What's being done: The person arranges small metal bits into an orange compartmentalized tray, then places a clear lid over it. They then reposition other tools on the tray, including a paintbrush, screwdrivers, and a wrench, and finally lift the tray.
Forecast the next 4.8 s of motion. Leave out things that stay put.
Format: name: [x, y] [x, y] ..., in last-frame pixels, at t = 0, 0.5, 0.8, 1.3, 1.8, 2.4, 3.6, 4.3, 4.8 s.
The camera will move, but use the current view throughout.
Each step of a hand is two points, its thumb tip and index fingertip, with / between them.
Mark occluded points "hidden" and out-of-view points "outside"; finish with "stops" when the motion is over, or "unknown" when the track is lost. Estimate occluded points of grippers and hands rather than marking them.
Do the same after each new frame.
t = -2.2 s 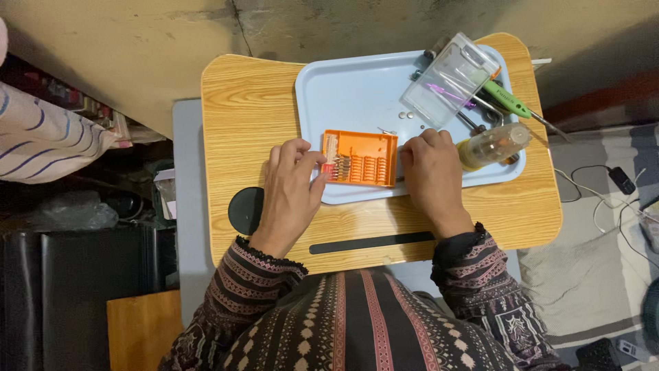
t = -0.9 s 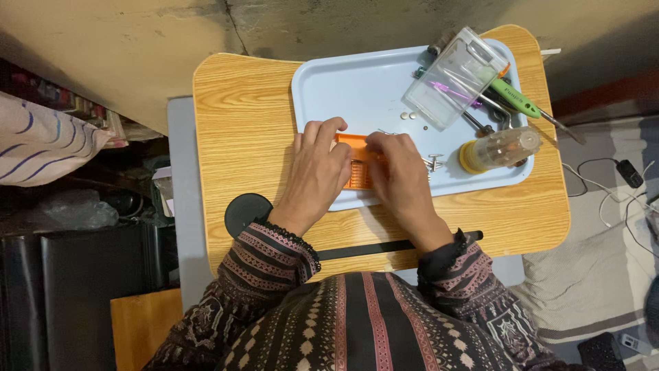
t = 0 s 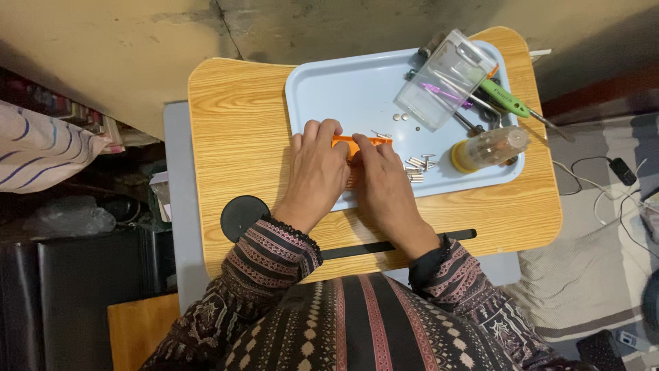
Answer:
left hand: [344, 162]/[344, 156] [335, 166]/[332, 160] [335, 171]/[331, 163] [333, 173]/[332, 164] [334, 173]/[331, 165] [341, 167]/[338, 163] [339, 169]/[344, 160] [334, 173]/[334, 164] [327, 172]/[326, 165]
right hand: [361, 173]/[356, 136] [423, 154]/[419, 144] [421, 153]/[421, 151] [421, 156]/[416, 148] [389, 159]/[385, 155] [359, 169]/[359, 163] [363, 179]/[356, 160] [418, 158]/[419, 154] [416, 157]/[419, 155]

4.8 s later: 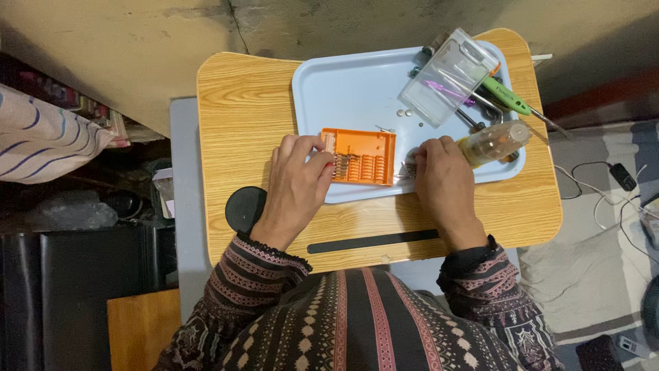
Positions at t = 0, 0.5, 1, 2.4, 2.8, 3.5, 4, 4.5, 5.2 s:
left hand: [332, 168]/[331, 161] [347, 164]/[346, 159] [352, 162]/[348, 157] [346, 168]/[349, 157] [342, 170]/[351, 162] [342, 170]/[343, 161] [334, 169]/[333, 162] [334, 171]/[333, 164] [345, 173]/[343, 163]
right hand: [420, 155]/[423, 154] [372, 164]/[373, 155] [356, 167]/[360, 158] [371, 181]/[361, 160] [368, 179]/[359, 161] [416, 160]/[417, 153] [414, 160]/[413, 154] [412, 163]/[412, 159] [368, 165]/[366, 158]

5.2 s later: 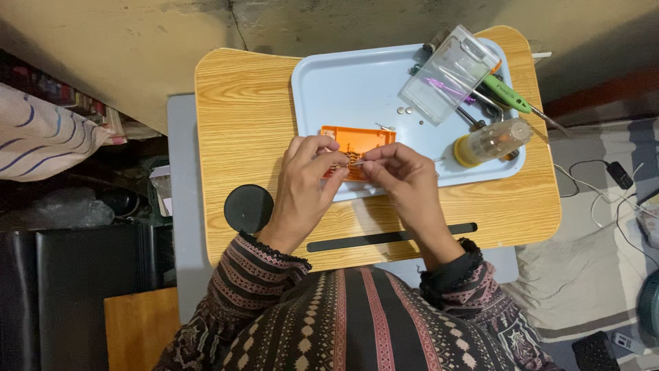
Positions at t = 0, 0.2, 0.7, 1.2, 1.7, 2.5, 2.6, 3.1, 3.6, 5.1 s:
left hand: [345, 173]/[343, 162] [346, 168]/[344, 161] [342, 165]/[342, 160] [346, 166]/[343, 161] [345, 167]/[343, 161] [344, 167]/[340, 153] [350, 181]/[341, 159] [342, 180]/[334, 174] [342, 181]/[333, 176] [345, 167]/[342, 167]
right hand: [368, 165]/[366, 157] [365, 168]/[363, 160] [379, 163]/[376, 154] [367, 177]/[361, 162] [364, 176]/[360, 163] [401, 161]/[400, 148] [417, 155]/[415, 143] [415, 164]/[413, 160] [412, 161]/[415, 160] [376, 162]/[376, 155]

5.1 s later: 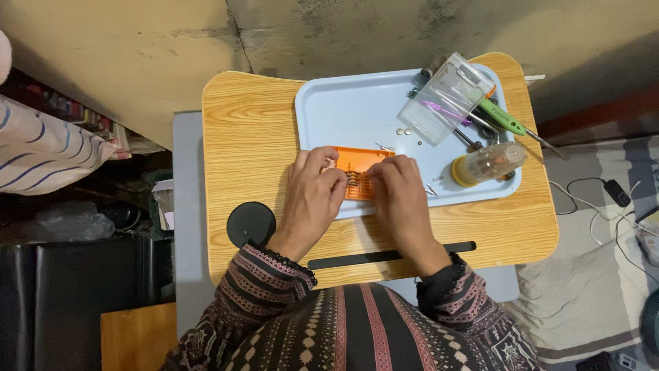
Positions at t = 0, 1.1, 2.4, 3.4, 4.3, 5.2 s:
left hand: [344, 182]/[341, 183] [350, 190]/[349, 179] [346, 192]/[347, 184] [347, 208]/[339, 193] [335, 193]/[334, 189] [341, 188]/[339, 183]
right hand: [374, 179]/[373, 172] [365, 195]/[359, 179] [365, 207]/[356, 184] [399, 188]/[402, 182] [396, 178]/[399, 175] [361, 189]/[368, 171]

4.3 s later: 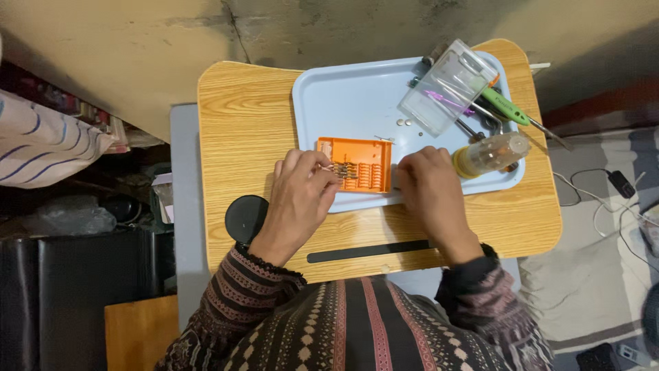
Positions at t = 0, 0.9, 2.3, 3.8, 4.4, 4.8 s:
right hand: [398, 170]/[401, 167] [362, 181]/[369, 163] [362, 197]/[354, 182] [394, 167]/[397, 157] [363, 182]/[360, 174] [360, 184]/[359, 177]

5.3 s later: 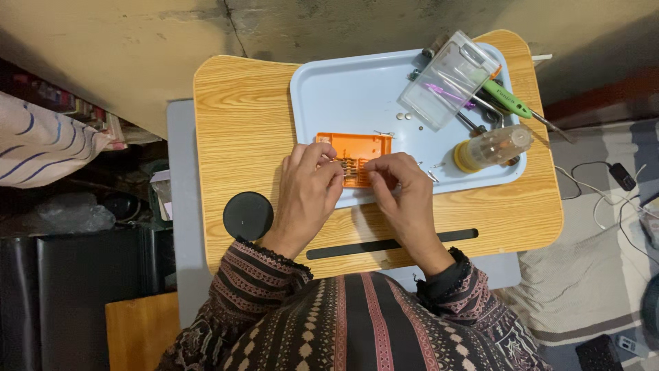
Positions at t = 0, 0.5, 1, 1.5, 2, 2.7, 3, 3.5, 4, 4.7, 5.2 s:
small metal screwdriver bit: hidden hidden hidden hidden hidden hidden [405, 188] [353, 183] [344, 180] hidden hidden
left hand: [341, 178]/[339, 173] [344, 186]/[346, 171] [345, 189]/[348, 180] [335, 177]/[334, 170] [338, 185]/[337, 178] [325, 184]/[324, 176] [319, 180]/[319, 175] [342, 184]/[340, 179] [338, 181]/[336, 179] [341, 191]/[346, 183] [339, 195]/[338, 189]
right hand: [373, 175]/[370, 167] [366, 191]/[358, 176] [363, 203]/[353, 183] [398, 180]/[393, 170] [408, 198]/[394, 179] [393, 204]/[393, 187] [393, 193]/[393, 186] [363, 187]/[361, 182] [375, 183]/[371, 174] [363, 199]/[353, 182] [362, 199]/[354, 183]

